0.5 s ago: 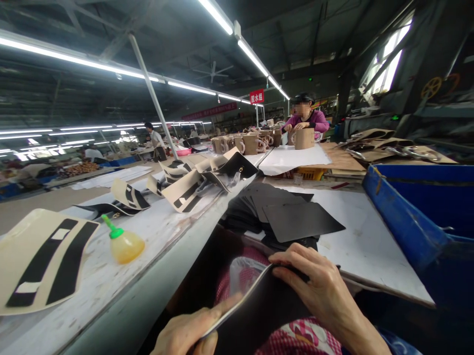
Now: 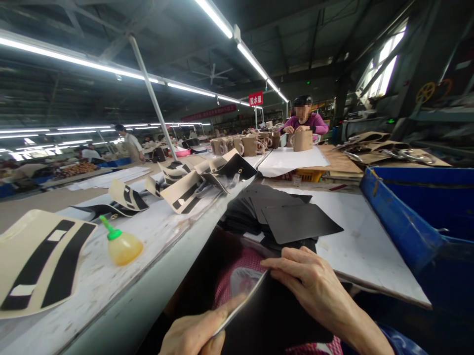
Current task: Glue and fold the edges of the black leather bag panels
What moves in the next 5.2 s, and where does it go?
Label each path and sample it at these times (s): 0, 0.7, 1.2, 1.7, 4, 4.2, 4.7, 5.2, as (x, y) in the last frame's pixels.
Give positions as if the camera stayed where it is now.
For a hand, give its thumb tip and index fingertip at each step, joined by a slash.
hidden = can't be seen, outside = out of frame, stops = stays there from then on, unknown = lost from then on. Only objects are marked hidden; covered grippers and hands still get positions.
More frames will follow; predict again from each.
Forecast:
black leather bag panel with handle: (267, 316) (245, 311) (262, 303) (260, 284) (302, 302) (312, 309) (308, 310) (305, 306)
right hand: (272, 261)/(262, 268) (264, 262)/(256, 271) (288, 280)/(284, 272) (309, 263)/(307, 273) (323, 265)/(328, 288) (321, 270)/(327, 294) (305, 271)/(317, 271) (314, 259)/(311, 271)

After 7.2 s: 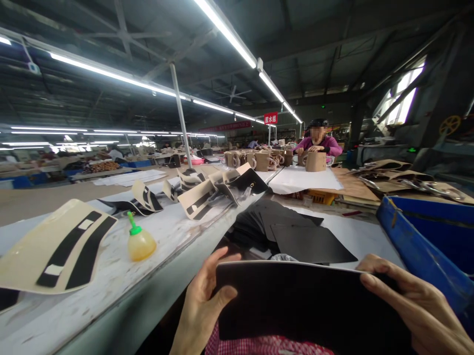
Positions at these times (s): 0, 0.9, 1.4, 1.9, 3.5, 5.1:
black leather bag panel with handle: (296, 301) (281, 307) (279, 318) (277, 312) (263, 317) (258, 278)
left hand: (233, 279)/(225, 251) (243, 279)/(241, 283) unknown

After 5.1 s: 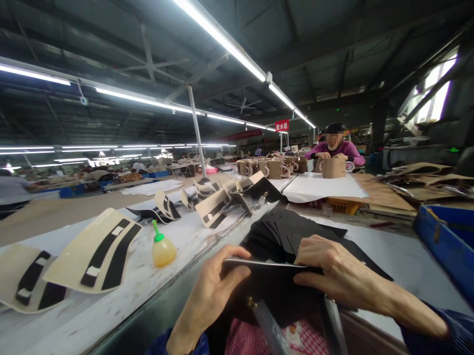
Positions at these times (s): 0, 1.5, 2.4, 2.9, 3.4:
black leather bag panel with handle: (278, 291) (274, 316) (304, 313) (383, 299) outside
left hand: (249, 267)/(248, 260) (205, 270)/(200, 265) unknown
right hand: (290, 273)/(311, 283) (345, 287)/(346, 296) (324, 309)/(329, 303) outside/(446, 316) unknown

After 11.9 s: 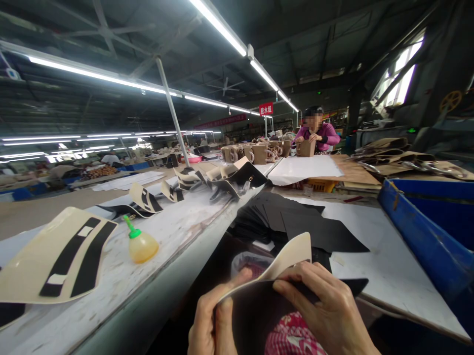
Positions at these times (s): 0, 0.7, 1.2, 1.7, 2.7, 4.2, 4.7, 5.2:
beige-backed bag panel with black strips and handle: (270, 271) (272, 284) (269, 279) (280, 275) (281, 276) (279, 263) (279, 263) (277, 271)
black leather sheet: (270, 304) (284, 312) (284, 312) (287, 307) (285, 295) (285, 291) (293, 293) (293, 301)
right hand: (277, 278)/(281, 288) (283, 268)/(282, 264) (285, 261)/(275, 274) (301, 273)/(299, 278) (302, 268)/(301, 279) (303, 268)/(293, 260) (319, 260)/(323, 272) (318, 257)/(327, 273)

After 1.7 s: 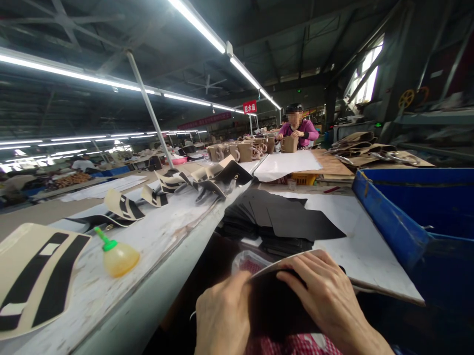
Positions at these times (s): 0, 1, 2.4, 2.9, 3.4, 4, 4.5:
beige-backed bag panel with black strips and handle: (263, 271) (263, 272) (262, 260) (260, 259) (258, 267) (265, 266) (269, 269)
black leather sheet: (270, 301) (268, 289) (267, 286) (274, 287) (274, 295) (279, 297) (284, 303)
left hand: (238, 282)/(252, 279) (239, 287)/(245, 285) (246, 268)/(253, 272) (235, 281)/(240, 278) (237, 285)/(250, 283) (255, 278)/(261, 270) (254, 283)/(261, 278)
right hand: (281, 267)/(281, 271) (282, 261)/(282, 273) (282, 261)/(273, 254) (296, 252)/(301, 263) (295, 249)/(305, 264) (289, 262)/(297, 277) (292, 264)/(299, 280)

